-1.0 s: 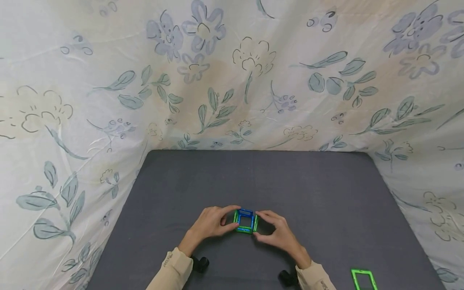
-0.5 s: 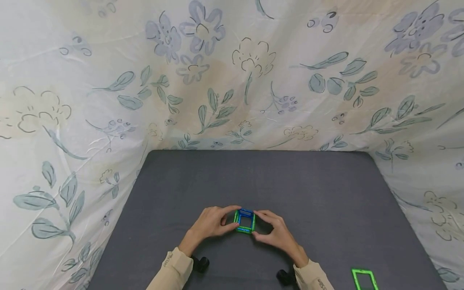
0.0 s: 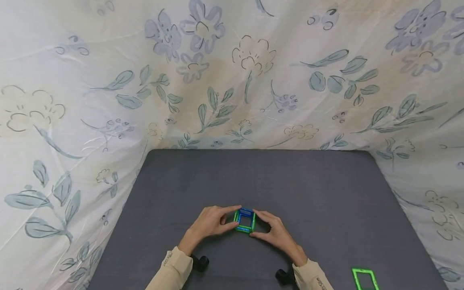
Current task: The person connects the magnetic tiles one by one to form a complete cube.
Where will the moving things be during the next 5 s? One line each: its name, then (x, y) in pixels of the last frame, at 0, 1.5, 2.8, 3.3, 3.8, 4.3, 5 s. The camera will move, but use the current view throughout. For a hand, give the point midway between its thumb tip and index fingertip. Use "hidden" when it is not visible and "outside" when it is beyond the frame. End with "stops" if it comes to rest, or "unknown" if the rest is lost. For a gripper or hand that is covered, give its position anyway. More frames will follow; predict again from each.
green square magnetic tile: (365, 280) (365, 280) (365, 280) (364, 278) (370, 276) (365, 268) (325, 236)
right hand: (253, 223) (253, 222) (346, 262) (354, 270) (366, 277) (362, 269) (324, 235)

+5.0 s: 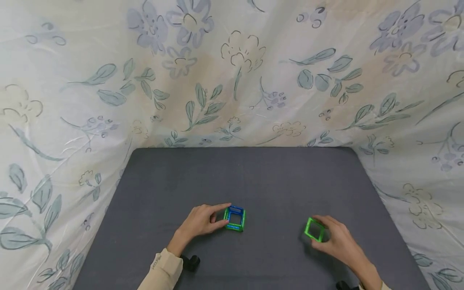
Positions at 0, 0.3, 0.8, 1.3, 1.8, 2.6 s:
green square magnetic tile: (315, 230) (279, 215) (245, 212) (237, 217) stops
right hand: (313, 230) (277, 215) (242, 212) (235, 216) stops

